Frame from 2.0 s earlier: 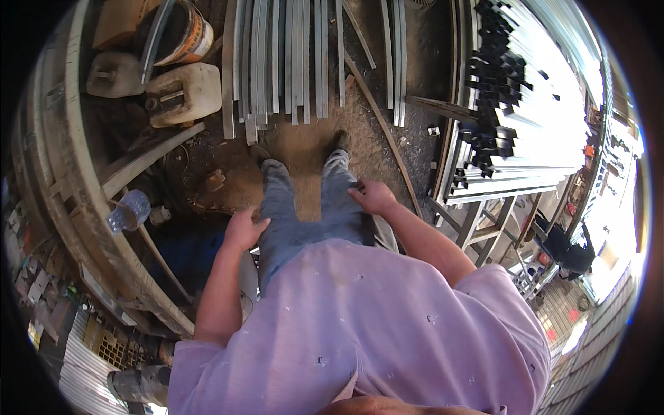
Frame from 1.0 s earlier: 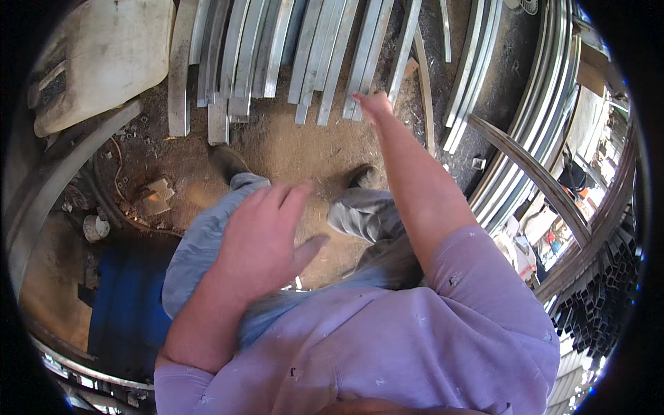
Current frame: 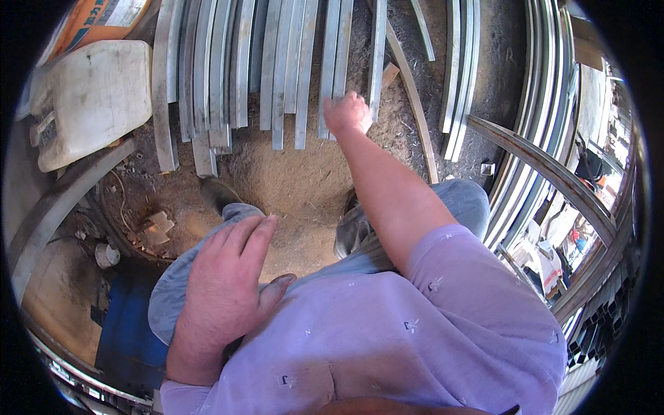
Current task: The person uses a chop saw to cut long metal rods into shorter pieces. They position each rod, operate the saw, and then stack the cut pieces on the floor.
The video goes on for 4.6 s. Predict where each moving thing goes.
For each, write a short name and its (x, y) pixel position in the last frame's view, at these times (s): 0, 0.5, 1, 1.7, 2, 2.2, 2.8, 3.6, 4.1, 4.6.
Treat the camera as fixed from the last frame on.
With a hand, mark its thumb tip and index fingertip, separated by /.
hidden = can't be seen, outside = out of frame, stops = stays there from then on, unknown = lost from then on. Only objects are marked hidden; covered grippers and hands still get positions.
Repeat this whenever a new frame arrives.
pair of square steel tubes: (336, 57) (346, 43) stops
pair of square steel tubes: (301, 60) (301, 60) (305, 51) (303, 45) (315, 43) (321, 36) (303, 23) stops
square steel tube: (379, 54) (379, 54) (379, 54) (379, 54) (379, 54) (379, 54) (379, 54) (350, 20) outside outside
right hand: (325, 103)/(343, 103) (297, 77)/(315, 84) (295, 87)/(307, 82) (290, 93)/(299, 85) (303, 95)/(308, 87) (305, 94)/(308, 86) (360, 85)/(389, 89) (332, 86)/(335, 86) (292, 107)/(264, 90) (314, 103)/(287, 86)

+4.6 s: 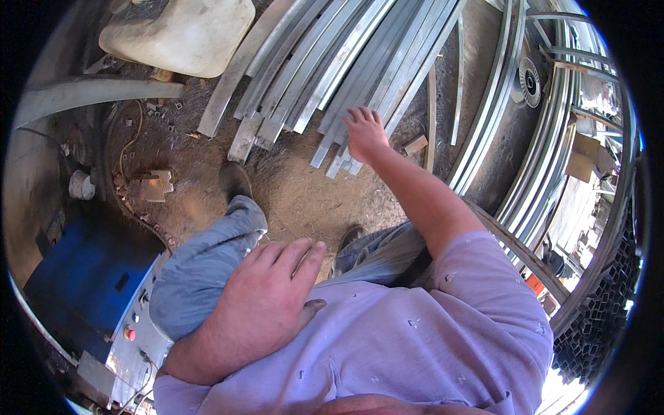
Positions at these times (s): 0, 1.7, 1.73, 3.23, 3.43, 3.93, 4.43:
curved square steel tube: (316, 57) (333, 31) (338, 31) (340, 14) (352, 19) stops
left hand: (318, 308)/(320, 247) (306, 315)/(310, 262) (306, 315)/(309, 262) (302, 308)/(296, 252) (307, 309)/(300, 251) (322, 267)/(319, 215) (306, 260)/(293, 242)
right hand: (360, 140)/(343, 117) (299, 120)/(279, 95) (303, 123)/(283, 97) (289, 119)/(271, 97) (290, 129)/(277, 102) (309, 178)/(311, 160) (361, 225)/(371, 201)

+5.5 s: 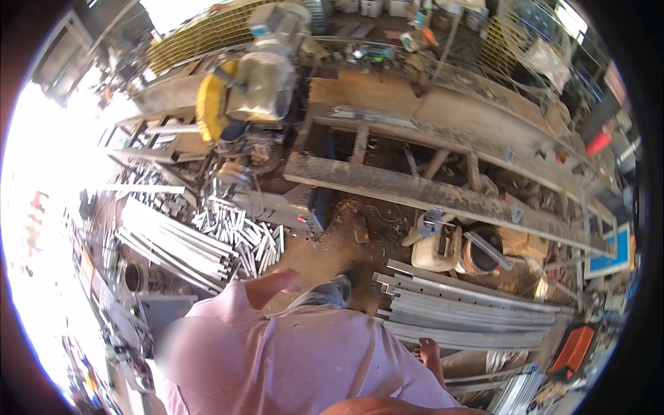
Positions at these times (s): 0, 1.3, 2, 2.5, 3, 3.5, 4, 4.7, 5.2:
left hand: (300, 292)/(292, 284) (217, 230)/(216, 231) (223, 200)/(222, 197) (226, 198)/(229, 202) (231, 196)/(235, 205) (231, 197)/(235, 205) (236, 201)/(238, 209) (232, 201)/(233, 211) (231, 204)/(231, 199)
right hand: (418, 338)/(418, 339) (357, 268)/(360, 274) (366, 250)/(369, 256) (356, 249)/(359, 256) (351, 251)/(354, 258) (344, 253)/(350, 258) (344, 252)/(349, 257) (350, 261)/(355, 267) (348, 267)/(352, 272)

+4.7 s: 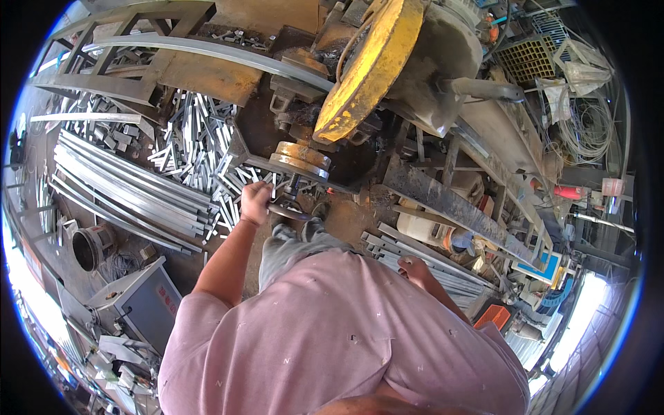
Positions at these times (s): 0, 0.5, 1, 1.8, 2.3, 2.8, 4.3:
metal vise handwheel: (288, 212) (286, 211) (280, 209) (274, 207) (306, 201) (309, 196) (277, 207)
left hand: (266, 184)/(266, 197) (275, 196)/(269, 184) (262, 191)/(258, 179) (231, 197)/(224, 187) (249, 197)/(231, 190) (248, 205)/(229, 194) (256, 190)/(243, 180)
right hand: (397, 259)/(397, 262) (392, 262)/(391, 264) (391, 254)/(391, 255) (445, 215)/(466, 212) (444, 223)/(468, 213) unknown

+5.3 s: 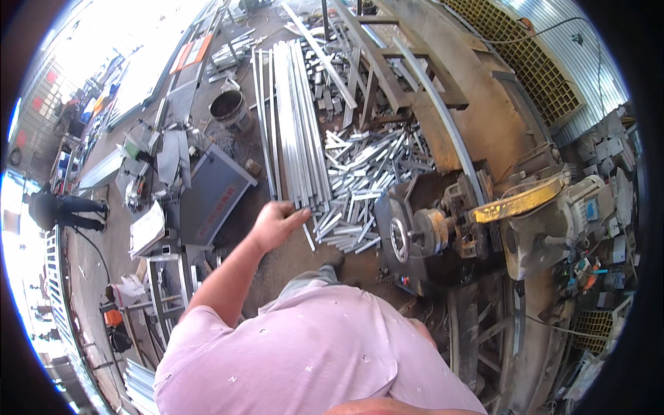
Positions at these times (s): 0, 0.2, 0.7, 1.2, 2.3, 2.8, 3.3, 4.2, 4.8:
long galvanized square tube: (259, 124) (259, 124) (259, 124) (259, 124) (259, 124) (259, 124) (267, 156) (272, 128) (283, 103)
left hand: (308, 215)/(289, 227) (311, 307)/(261, 261) (180, 348)/(166, 288) (148, 213)/(143, 195) (250, 257)/(243, 261) (282, 216)/(277, 221) (281, 197)/(273, 197) (291, 191)/(295, 190) (288, 148)/(288, 154)

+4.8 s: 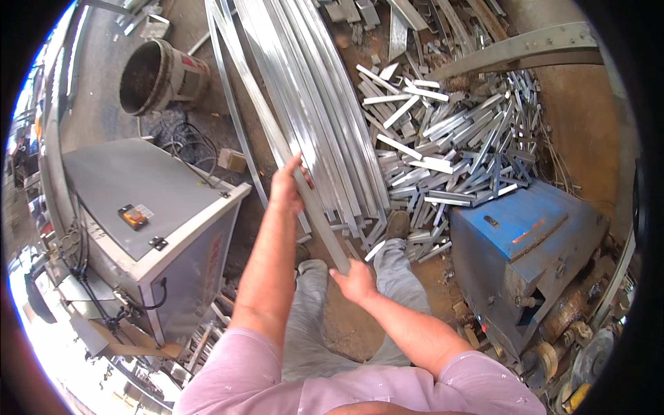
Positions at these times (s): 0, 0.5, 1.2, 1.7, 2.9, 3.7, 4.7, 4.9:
long galvanized square tube: (268, 124) (326, 75) (351, 28) (351, 28) hidden hidden hidden hidden
left hand: (295, 152)/(298, 165) (364, 142)/(356, 141) (289, 297)/(276, 298) (295, 298)/(279, 284) (242, 336)/(235, 325) (252, 366)/(236, 348) (313, 358)/(311, 355) (315, 363)/(319, 364)
right hand: (331, 273)/(341, 269) (368, 256)/(378, 254) (377, 254)/(389, 245) (451, 281)/(456, 271) (613, 212)/(620, 215) (619, 140)/(619, 135) (510, 31)/(524, 13) (483, 35)/(498, 7)

